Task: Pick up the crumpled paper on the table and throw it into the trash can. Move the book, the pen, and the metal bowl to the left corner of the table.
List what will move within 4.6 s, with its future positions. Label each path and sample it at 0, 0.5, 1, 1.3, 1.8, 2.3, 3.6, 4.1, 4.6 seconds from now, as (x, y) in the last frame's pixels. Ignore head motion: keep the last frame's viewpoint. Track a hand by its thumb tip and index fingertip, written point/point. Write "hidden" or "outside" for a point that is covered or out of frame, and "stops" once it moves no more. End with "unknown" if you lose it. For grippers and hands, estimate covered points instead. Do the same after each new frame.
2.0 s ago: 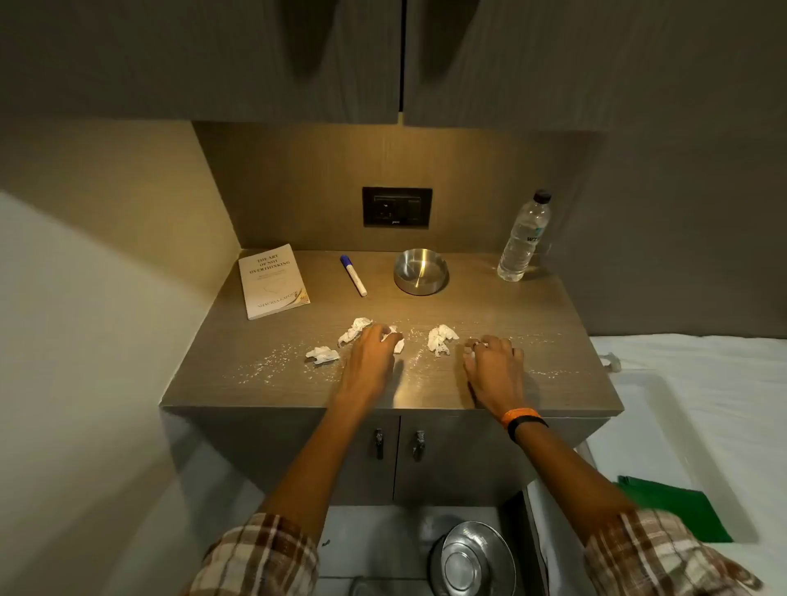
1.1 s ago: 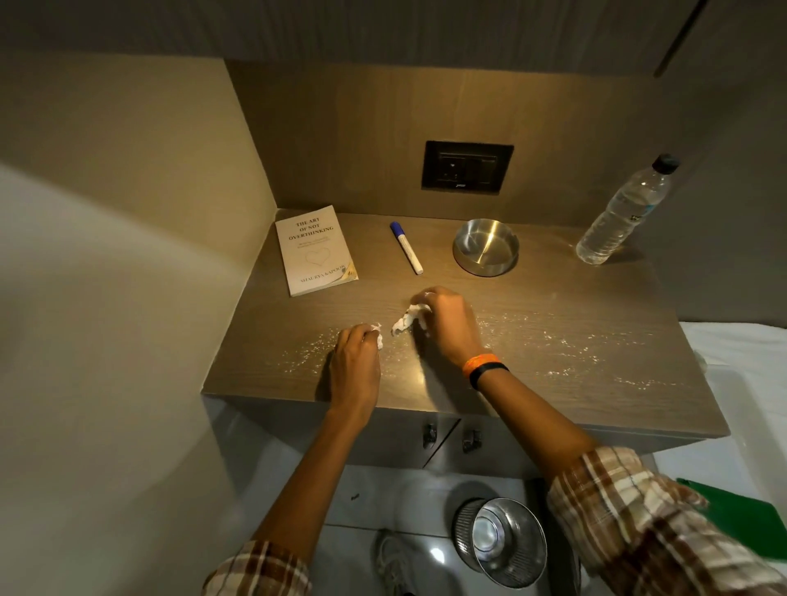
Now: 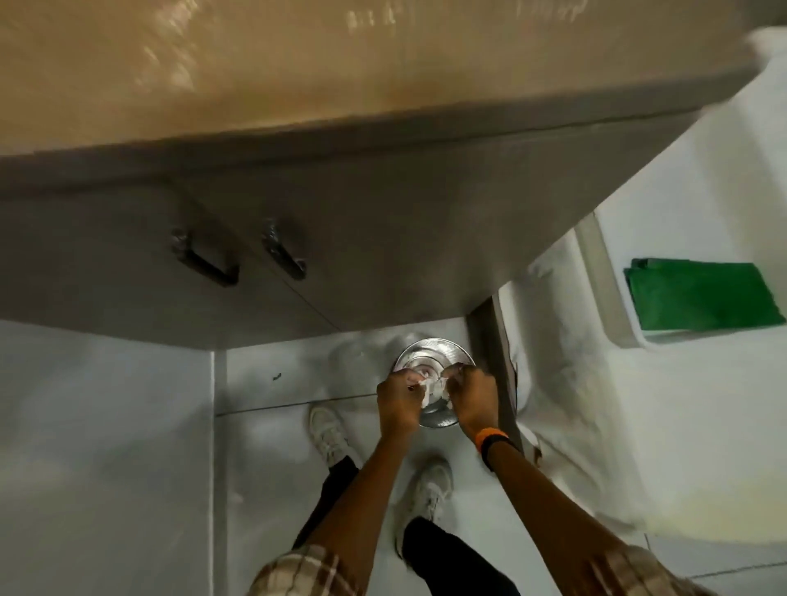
left hand: (419, 389)/(421, 381) (422, 404)/(409, 370) (302, 359)/(218, 259) outside outside outside outside outside outside
right hand: (455, 380)/(448, 382) (445, 397)/(450, 372) (312, 346)/(345, 231) outside outside outside outside outside outside

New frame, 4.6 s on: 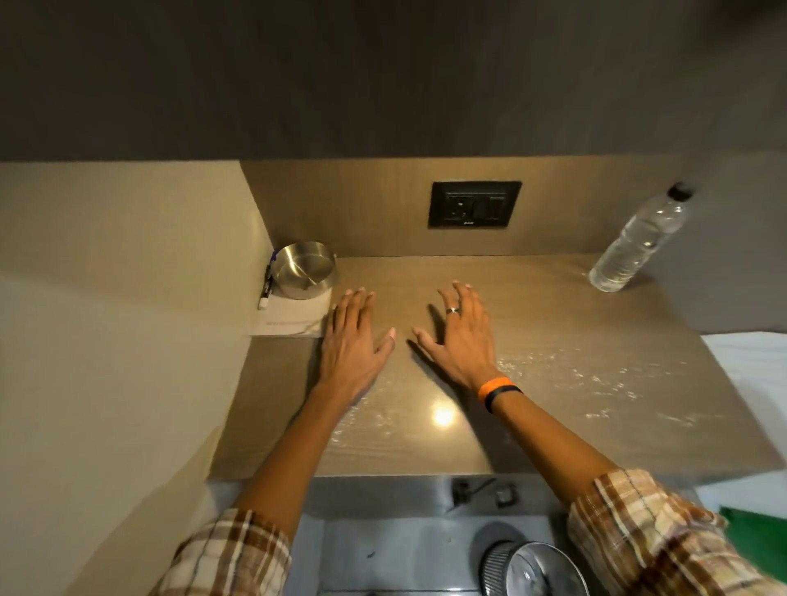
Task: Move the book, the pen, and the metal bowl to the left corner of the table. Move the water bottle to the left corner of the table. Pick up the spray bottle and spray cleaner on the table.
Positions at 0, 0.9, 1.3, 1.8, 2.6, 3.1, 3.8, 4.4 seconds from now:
clear water bottle with black cap: (638, 241) (632, 231) (524, 240) (359, 235) (353, 242) stops
clear spray bottle: (711, 388) (711, 388) (711, 388) hidden hidden hidden (717, 385) (724, 399)
left hand: (389, 329)/(366, 294) (448, 330)/(422, 300) (427, 331)/(394, 300) (370, 343)/(342, 310) (479, 334)/(455, 293) (691, 348)/(659, 306) (677, 350)/(640, 309) (536, 339)/(507, 295)
right hand: (417, 329)/(444, 293) (593, 258)/(632, 260) (488, 271)/(517, 269) (344, 274)/(363, 253) (498, 302)/(530, 272) (746, 349)/(774, 340) (743, 371)/(725, 370) (749, 312)/(691, 323)

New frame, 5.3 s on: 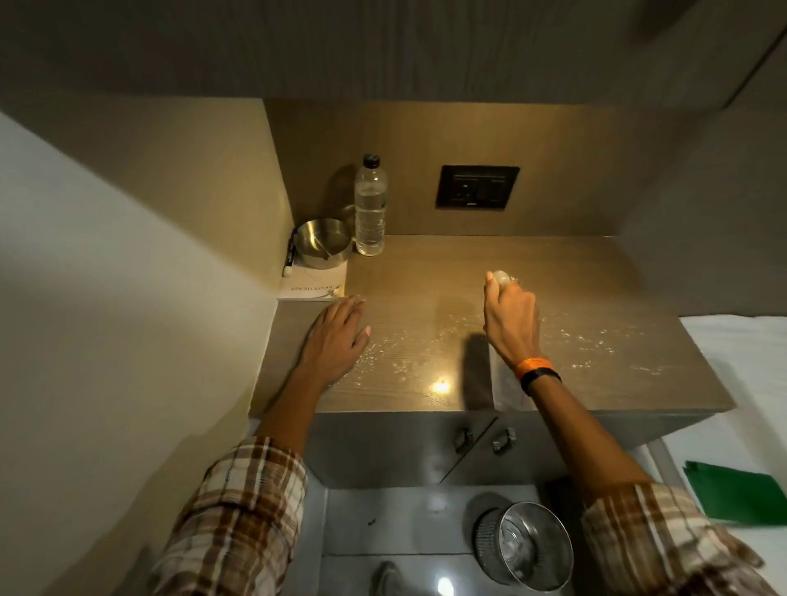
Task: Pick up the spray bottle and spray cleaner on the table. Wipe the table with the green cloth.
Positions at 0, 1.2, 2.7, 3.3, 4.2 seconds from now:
clear spray bottle: (504, 350) (709, 424) (681, 357) stops
green cloth: (735, 494) (735, 494) (735, 494) (735, 494) (654, 361)
left hand: (370, 326)/(363, 297) (594, 311)/(573, 287) outside (721, 481)/(714, 470) (624, 347)/(612, 338)
right hand: (495, 278)/(491, 308) (704, 343)/(704, 378) (750, 433)/(759, 426) (769, 486)/(776, 489) (631, 303)/(641, 285)

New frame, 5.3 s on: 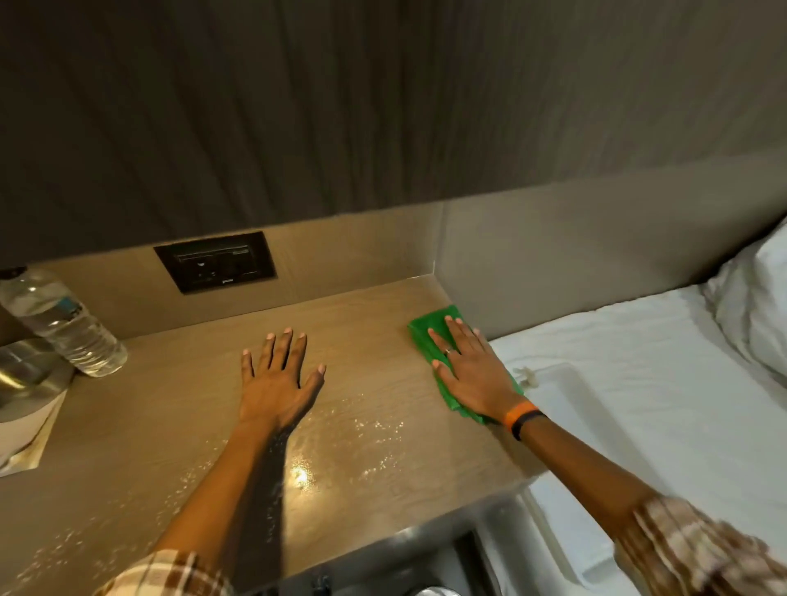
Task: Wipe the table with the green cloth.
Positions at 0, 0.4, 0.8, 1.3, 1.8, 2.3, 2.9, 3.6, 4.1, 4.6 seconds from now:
green cloth: (457, 362) (412, 457) (341, 425) (320, 377) (298, 439) (206, 535) (166, 524) (71, 566) outside outside
left hand: (317, 364)/(299, 332) (319, 364)/(299, 332) (314, 360)/(304, 333) (346, 347)/(326, 318) (323, 407)/(289, 375) (258, 474)/(226, 430) outside outside (30, 538)/(40, 482) outside
right hand: (439, 359)/(438, 325) (378, 454)/(393, 407) (297, 443)/(307, 407) (392, 411)/(410, 371) (380, 416)/(408, 370) (378, 421)/(405, 378) (186, 470)/(204, 421) (124, 520)/(153, 458) (94, 519)/(101, 480) outside/(54, 557)

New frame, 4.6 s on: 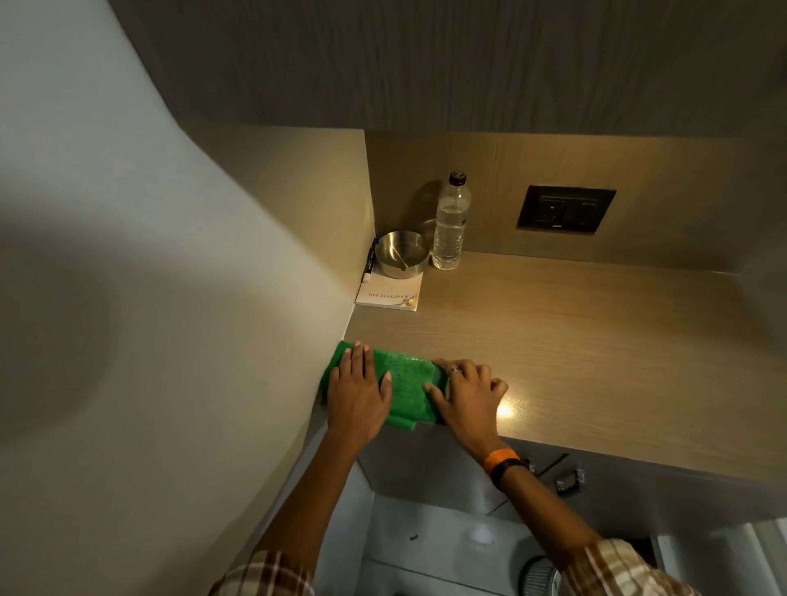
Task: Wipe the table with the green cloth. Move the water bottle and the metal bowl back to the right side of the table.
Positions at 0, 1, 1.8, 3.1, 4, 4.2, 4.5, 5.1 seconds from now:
clear water bottle with black cap: (451, 222) (451, 222) (451, 222) (451, 222) (451, 222) (451, 222) (452, 220) (586, 245)
green cloth: (391, 386) (532, 431) outside outside stops
left hand: (385, 373)/(364, 349) (485, 406)/(475, 404) outside outside (461, 317)/(438, 274) (452, 303)/(432, 265) (463, 321)/(439, 292) (570, 336)/(541, 298)
right hand: (427, 386)/(437, 366) (572, 419)/(572, 421) outside outside (465, 315)/(489, 280) (449, 280)/(474, 252) (432, 249)/(452, 235) (565, 268)/(594, 265)

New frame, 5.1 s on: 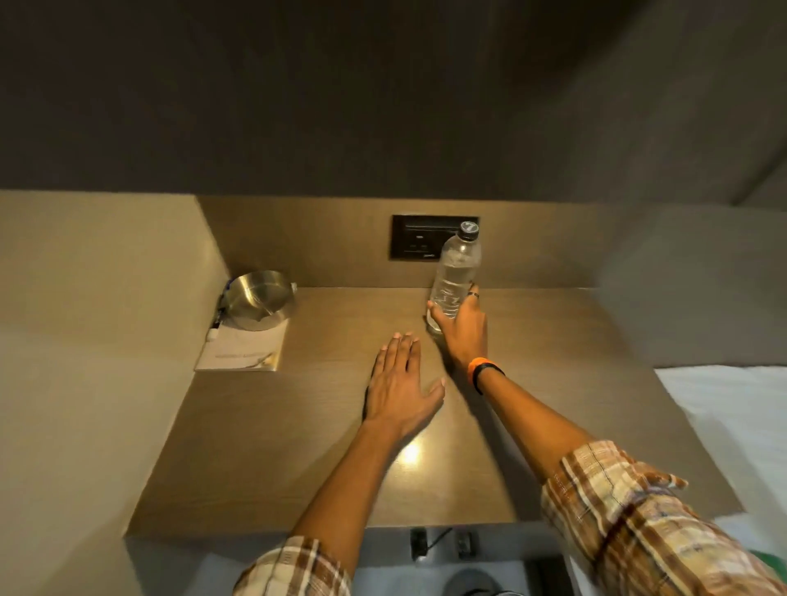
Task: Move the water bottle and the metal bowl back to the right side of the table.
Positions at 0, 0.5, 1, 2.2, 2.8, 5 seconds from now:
white marker pen with blue cap: (218, 317) (218, 317) (218, 317) (218, 317) (218, 317) (277, 297)
round metal bowl: (258, 300) (258, 300) (258, 300) (258, 300) (343, 306) (432, 312)
clear water bottle with black cap: (454, 276) (586, 265) (578, 262) (572, 273) stops
left hand: (447, 378)/(417, 336) (517, 376)/(482, 337) (517, 374)/(483, 335) (344, 400)/(313, 360) (362, 399)/(331, 355) (326, 410)/(298, 368)
right hand: (436, 302)/(467, 295) (557, 293)/(571, 287) (538, 287)/(575, 290) (311, 340)/(327, 305) (341, 340)/(364, 339) (284, 320)/(284, 316)

